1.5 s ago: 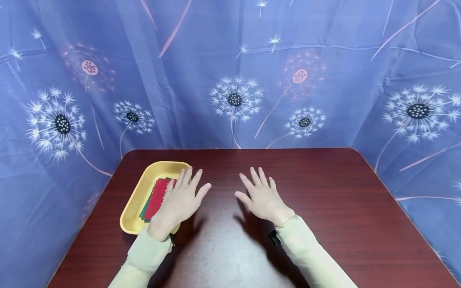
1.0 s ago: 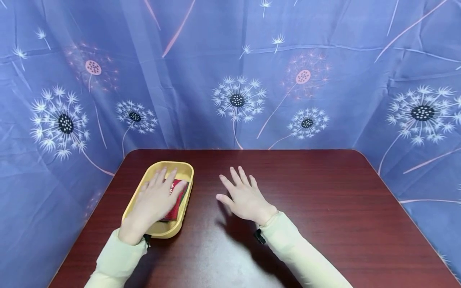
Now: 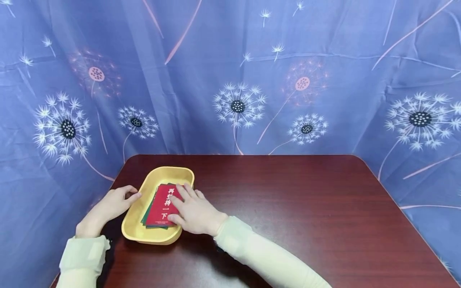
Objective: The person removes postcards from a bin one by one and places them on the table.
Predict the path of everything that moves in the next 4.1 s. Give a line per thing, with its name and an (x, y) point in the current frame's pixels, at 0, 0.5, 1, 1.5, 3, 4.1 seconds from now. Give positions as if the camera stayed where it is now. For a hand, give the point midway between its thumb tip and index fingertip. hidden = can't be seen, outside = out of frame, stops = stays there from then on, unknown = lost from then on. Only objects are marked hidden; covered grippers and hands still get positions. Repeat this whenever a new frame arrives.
red postcard with one column of text (再坚持一下): (165, 205) (162, 205) (163, 205) (163, 206) (160, 200) (203, 177)
right hand: (173, 207) (164, 213) (169, 202) (165, 200) (169, 191) (214, 174)

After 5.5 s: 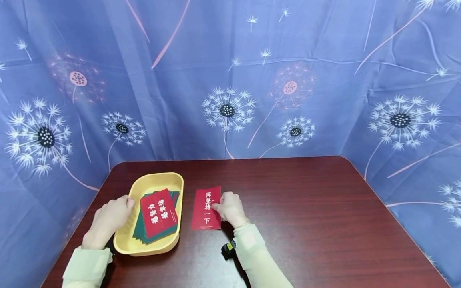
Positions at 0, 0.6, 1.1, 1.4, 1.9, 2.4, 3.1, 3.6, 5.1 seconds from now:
right hand: (219, 206) (218, 208) (217, 206) (217, 205) (214, 202) (183, 203) (158, 208) (155, 205) (160, 206)

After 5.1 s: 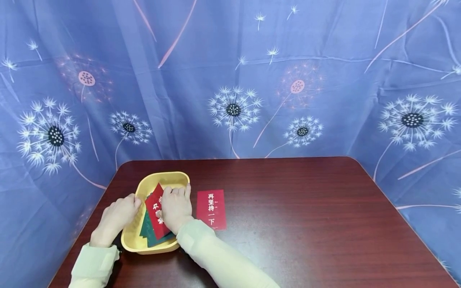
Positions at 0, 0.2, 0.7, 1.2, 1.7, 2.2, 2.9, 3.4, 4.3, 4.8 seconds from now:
red postcard with two columns of text (越努力越幸运): (158, 211) (158, 208) (159, 204) (168, 200) (190, 192) (220, 197) (222, 208) stops
right hand: (166, 205) (166, 203) (168, 198) (174, 194) (198, 190) (228, 194) (230, 204) (231, 207) (229, 194) (206, 199)

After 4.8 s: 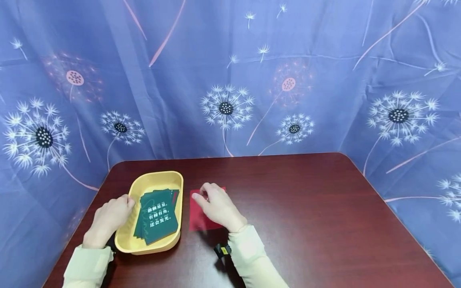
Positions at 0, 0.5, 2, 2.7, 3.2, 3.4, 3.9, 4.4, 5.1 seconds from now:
green postcard with white text (做颗星星): (158, 216) (157, 215) (153, 214) (150, 214) (150, 210) (150, 208) (151, 202) (162, 194) (219, 192)
right hand: (200, 197) (163, 205) (156, 205) (158, 204) (156, 203) (157, 202) (156, 197) (173, 185) (228, 183)

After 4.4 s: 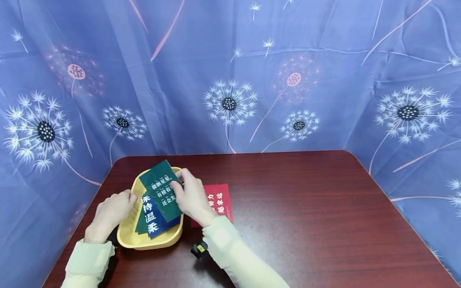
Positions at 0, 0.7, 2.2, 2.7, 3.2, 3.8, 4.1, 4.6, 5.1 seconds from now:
green postcard with white text (做颗星星): (164, 191) (219, 191) (222, 202) (220, 205) (222, 206) (221, 207) stops
right hand: (175, 181) (230, 180) (236, 193) (235, 196) (237, 196) (236, 195) (231, 194) (205, 196) (167, 200)

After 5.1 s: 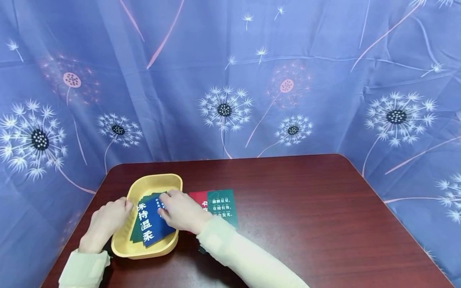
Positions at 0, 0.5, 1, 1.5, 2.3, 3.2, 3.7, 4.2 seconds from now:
blue postcard with white text (保持温柔): (155, 220) (153, 219) (153, 219) (152, 217) (151, 211) (216, 197) (235, 204) (232, 207)
right hand: (164, 206) (156, 210) (156, 214) (160, 209) (158, 204) (225, 189) (245, 197) (241, 200)

